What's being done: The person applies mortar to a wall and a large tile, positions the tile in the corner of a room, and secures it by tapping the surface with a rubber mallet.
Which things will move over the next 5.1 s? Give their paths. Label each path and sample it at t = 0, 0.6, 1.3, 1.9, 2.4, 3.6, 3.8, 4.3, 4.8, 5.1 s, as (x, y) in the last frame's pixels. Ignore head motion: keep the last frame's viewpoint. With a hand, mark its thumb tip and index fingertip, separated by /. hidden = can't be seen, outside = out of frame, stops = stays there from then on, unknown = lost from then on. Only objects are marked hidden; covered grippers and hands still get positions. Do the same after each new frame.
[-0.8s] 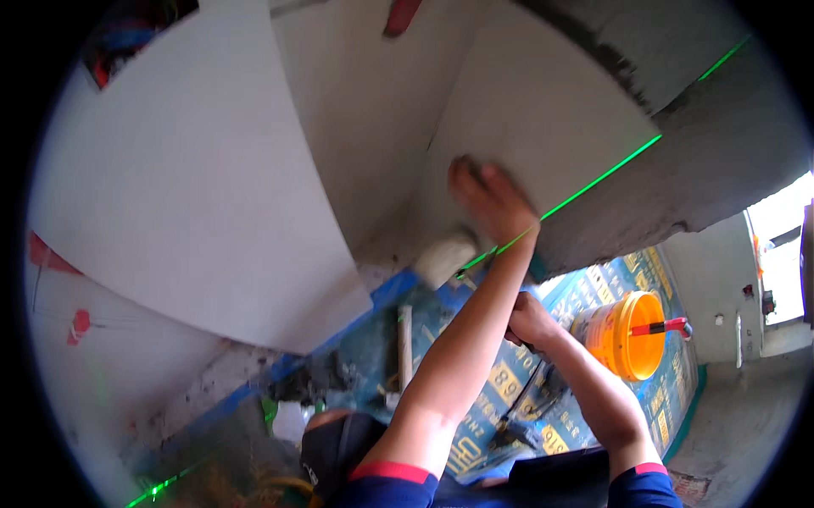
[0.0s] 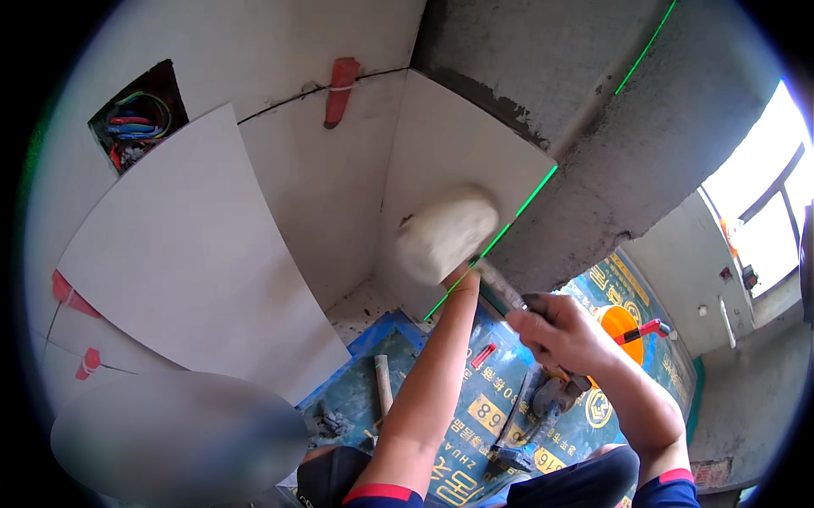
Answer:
white-headed rubber mallet: (449, 236) (421, 266) (409, 249) (498, 397) (411, 324) (456, 376) stops
long white rectangular tile: (197, 260) (197, 260) (197, 260) (197, 260) (197, 260) (197, 260) (238, 280) (231, 351) (228, 380) (268, 359)
left hand: (428, 235)/(429, 216) (456, 225)/(435, 215) (408, 240)/(399, 230) (451, 220)/(430, 216) (452, 223)/(430, 217) (99, 330)/(99, 313) (144, 285)/(151, 268) (124, 390)/(127, 350) unknown
right hand: (513, 338)/(526, 353) (514, 341)/(524, 358) (483, 339)/(494, 352) (503, 407)/(515, 403) (450, 374)/(453, 351) (366, 432)/(372, 429) (337, 434)/(346, 442) (314, 385)/(272, 409) (326, 383)/(291, 376) (345, 385)/(319, 362)

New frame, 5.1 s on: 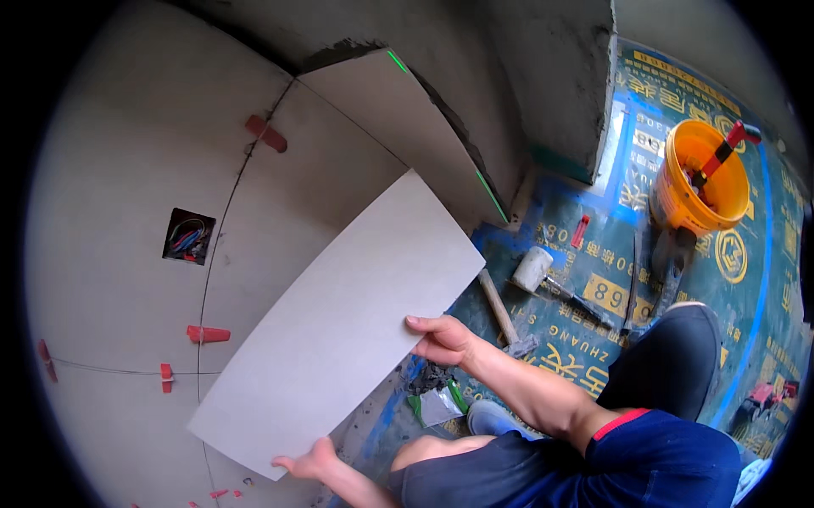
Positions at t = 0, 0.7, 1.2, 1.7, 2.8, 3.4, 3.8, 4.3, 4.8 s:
long white rectangular tile: (341, 323) (377, 294) (365, 292) (364, 288) (367, 287) (373, 293) (288, 363) (259, 368) (281, 368)
left hand: (267, 458)/(274, 429) (321, 426)/(331, 405) (316, 419)/(320, 403) (313, 417)/(320, 401) (312, 415)/(321, 398) (322, 416)/(325, 406) (225, 438)/(228, 421) (221, 429)/(215, 416) (252, 417)/(245, 410)
right hand: (410, 318)/(390, 308) (419, 273)/(412, 264) (404, 259)/(396, 255) (400, 253)/(394, 250) (399, 247)/(394, 236) (419, 259)/(413, 254) (403, 365)/(398, 382) (402, 311)/(402, 316) (436, 296)/(435, 298)

